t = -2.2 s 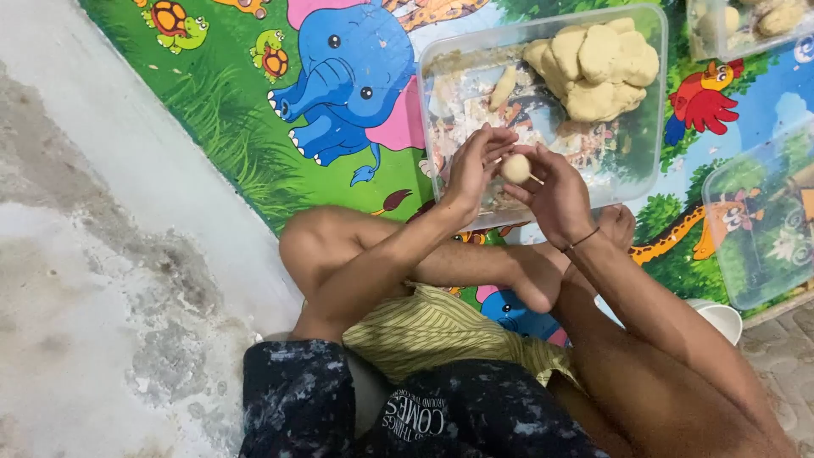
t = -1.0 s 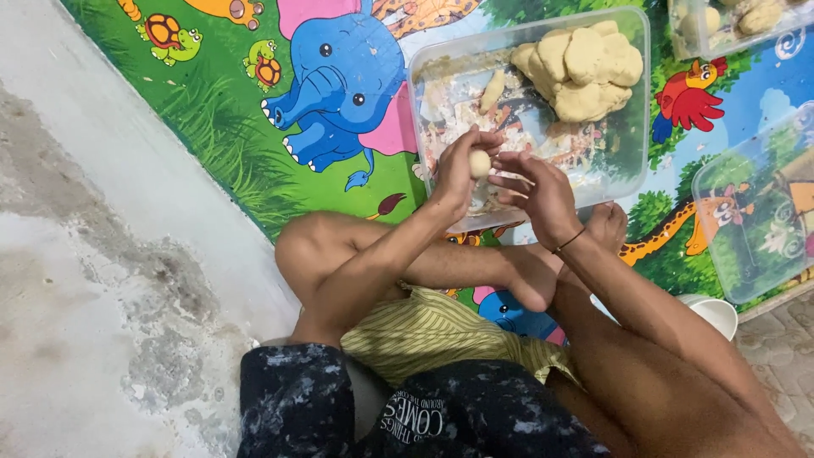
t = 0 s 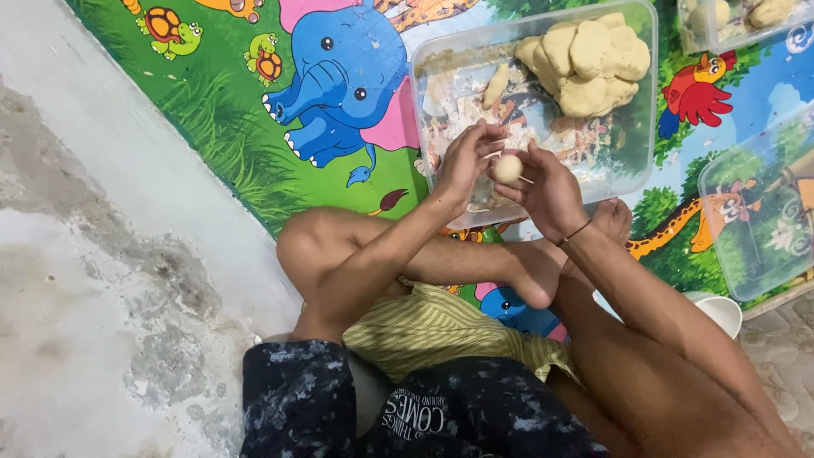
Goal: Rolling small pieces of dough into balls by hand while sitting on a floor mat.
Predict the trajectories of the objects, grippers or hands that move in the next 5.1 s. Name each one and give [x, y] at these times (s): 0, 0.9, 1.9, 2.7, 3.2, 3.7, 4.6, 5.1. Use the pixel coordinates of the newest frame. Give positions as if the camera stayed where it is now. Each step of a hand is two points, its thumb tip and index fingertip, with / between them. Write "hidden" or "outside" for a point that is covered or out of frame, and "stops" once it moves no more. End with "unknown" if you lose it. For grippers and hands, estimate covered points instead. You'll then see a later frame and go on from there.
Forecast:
small pale dough ball: [507, 168] [535, 191] [537, 196] [513, 191] [510, 164] [509, 186] [525, 181] [533, 179]
left hand: [481, 122]/[499, 133] [479, 120]/[503, 135] [511, 136]/[523, 152] [523, 146]/[531, 167] [484, 125]/[494, 136] [508, 145]/[522, 179] [513, 145]/[514, 180] [480, 128]/[493, 139]
right hand: [530, 143]/[503, 154] [526, 152]/[531, 184] [527, 155]/[541, 183] [522, 155]/[516, 174] [535, 143]/[508, 146] [516, 151]/[492, 169] [526, 155]/[508, 169] [532, 145]/[520, 164]

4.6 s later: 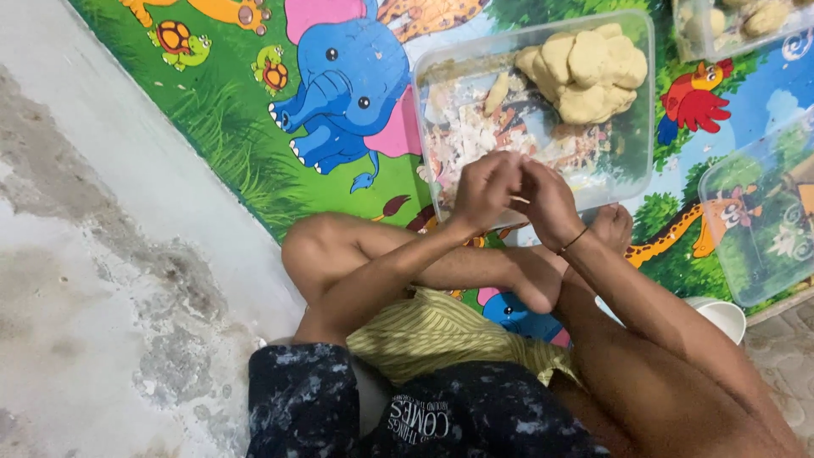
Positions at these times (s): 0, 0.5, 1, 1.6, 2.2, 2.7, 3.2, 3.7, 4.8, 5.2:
small pale dough ball: [525, 187] [533, 185] [528, 182] [523, 178] [519, 172] [515, 168] [525, 174] [536, 180] [532, 182] [482, 175]
left hand: [513, 151]/[514, 186] [480, 135]/[493, 145] [508, 153]/[515, 180] [486, 140]/[498, 150] [550, 192]/[543, 207] [482, 136]/[502, 140] [531, 159]/[530, 176] [493, 142]/[506, 148] [497, 140]/[507, 149] [479, 130]/[487, 168]
right hand: [526, 161]/[508, 175] [531, 151]/[520, 170] [527, 158]/[513, 162] [537, 149]/[523, 160] [526, 159]/[512, 172] [538, 148]/[520, 153] [525, 159]/[504, 171] [542, 148]/[530, 169] [534, 150]/[524, 169] [538, 152]/[520, 151]

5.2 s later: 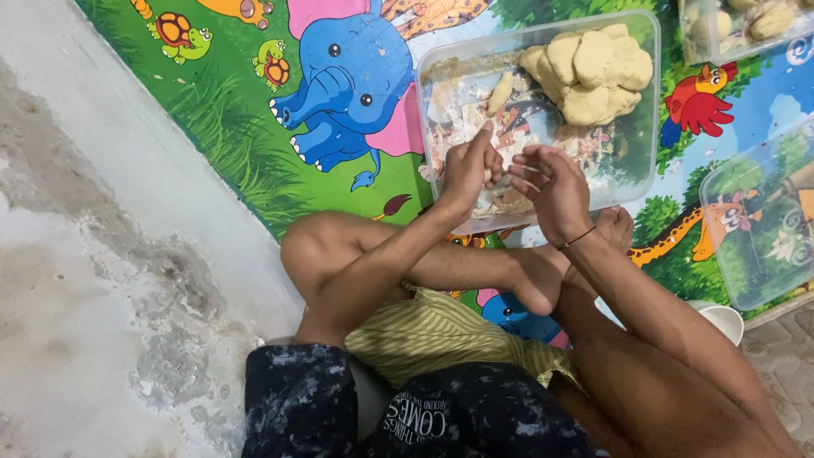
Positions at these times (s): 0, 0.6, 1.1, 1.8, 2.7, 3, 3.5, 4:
small pale dough ball: [486, 174] [539, 197] [535, 190] [529, 180] [539, 205] [508, 170] [516, 193] [515, 180]
left hand: [484, 129]/[491, 168] [505, 138]/[515, 151] [491, 129]/[490, 176] [496, 137]/[503, 141] [499, 135]/[515, 153] [489, 138]/[504, 146] [509, 144]/[524, 174] [468, 125]/[495, 139]
right hand: [543, 152]/[525, 151] [530, 156]/[541, 188] [533, 154]/[517, 152] [535, 151]/[522, 165] [527, 159]/[544, 192] [540, 150]/[516, 155] [528, 163]/[518, 182] [534, 154]/[509, 161]

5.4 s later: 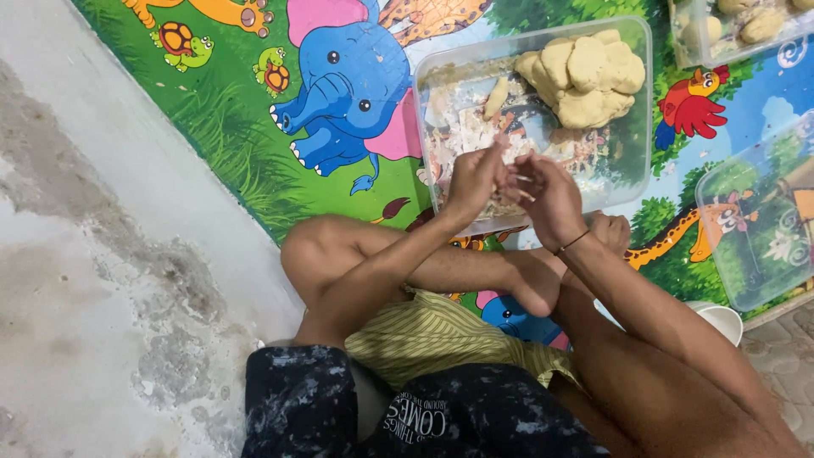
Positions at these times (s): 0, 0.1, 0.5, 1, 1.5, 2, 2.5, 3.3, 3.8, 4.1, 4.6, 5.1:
small pale dough ball: hidden hidden [537, 200] [539, 201] [541, 203] [480, 176] [535, 202] [534, 195] [533, 190] [481, 178] [522, 196] [488, 173]
left hand: [500, 140]/[503, 185] [527, 161]/[526, 190] [488, 136]/[504, 153] [490, 132]/[491, 175] [494, 135]/[511, 151] [483, 132]/[481, 171] [504, 144]/[522, 161] [515, 150]/[521, 172] [484, 134]/[501, 148] [483, 137]/[493, 167] [519, 157]/[523, 178] [495, 143]/[500, 157]
right hand: [535, 159]/[515, 162] [528, 169]/[515, 179] [534, 154]/[545, 192] [543, 154]/[521, 157] [539, 157]/[547, 192] [545, 154]/[528, 156] [532, 154]/[541, 190] [527, 157]/[515, 170] [533, 152]/[529, 182] [540, 154]/[520, 154] [520, 162]/[528, 184] [539, 154]/[522, 148]

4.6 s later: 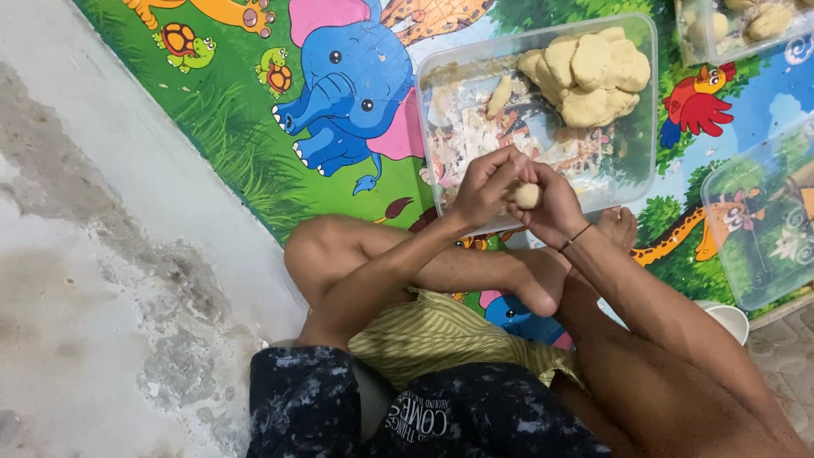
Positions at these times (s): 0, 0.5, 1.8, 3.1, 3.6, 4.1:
small pale dough ball: [527, 196] [492, 173] [483, 180] [486, 180] [542, 203] [485, 183]
left hand: [523, 157]/[528, 178] [499, 142]/[504, 156] [486, 130]/[490, 169] [488, 127]/[487, 171] [492, 130]/[519, 156] [485, 132]/[488, 168]
right hand: [524, 161]/[532, 184] [544, 153]/[526, 147] [546, 154]/[530, 156] [540, 155]/[526, 155] [535, 157]/[547, 190] [550, 151]/[533, 158]

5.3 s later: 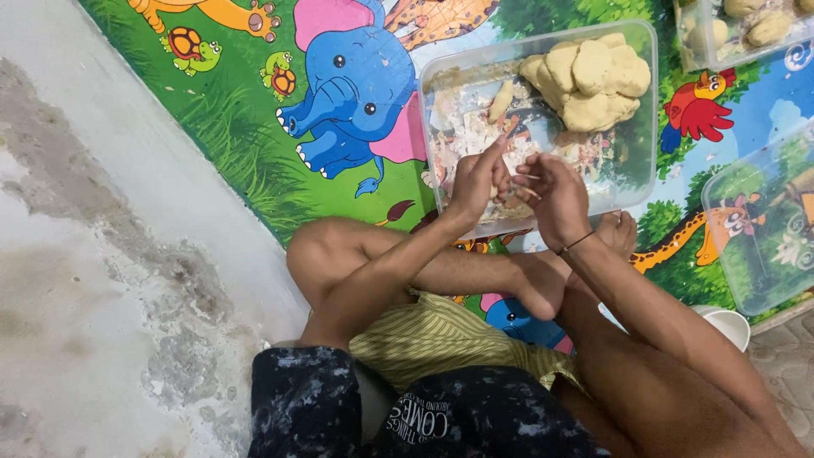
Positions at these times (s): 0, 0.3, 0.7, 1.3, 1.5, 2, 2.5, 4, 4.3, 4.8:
small pale dough ball: [519, 196] [527, 199] [522, 178] [520, 190] [542, 201] [485, 173] [535, 202] [499, 176] [490, 188] [537, 211]
left hand: [499, 139]/[500, 182] [521, 163]/[535, 179] [493, 146]/[506, 155] [502, 145]/[532, 158] [486, 134]/[514, 153] [481, 137]/[489, 165] [499, 142]/[516, 170] [484, 140]/[503, 146] [491, 137]/[496, 180] [499, 140]/[516, 163]
right hand: [545, 158]/[529, 162] [527, 166]/[530, 187] [544, 154]/[521, 162] [527, 155]/[509, 167] [537, 161]/[541, 191] [560, 152]/[538, 152] [530, 164]/[535, 194] [538, 157]/[513, 163] [535, 158]/[516, 166] [525, 166]/[542, 200]

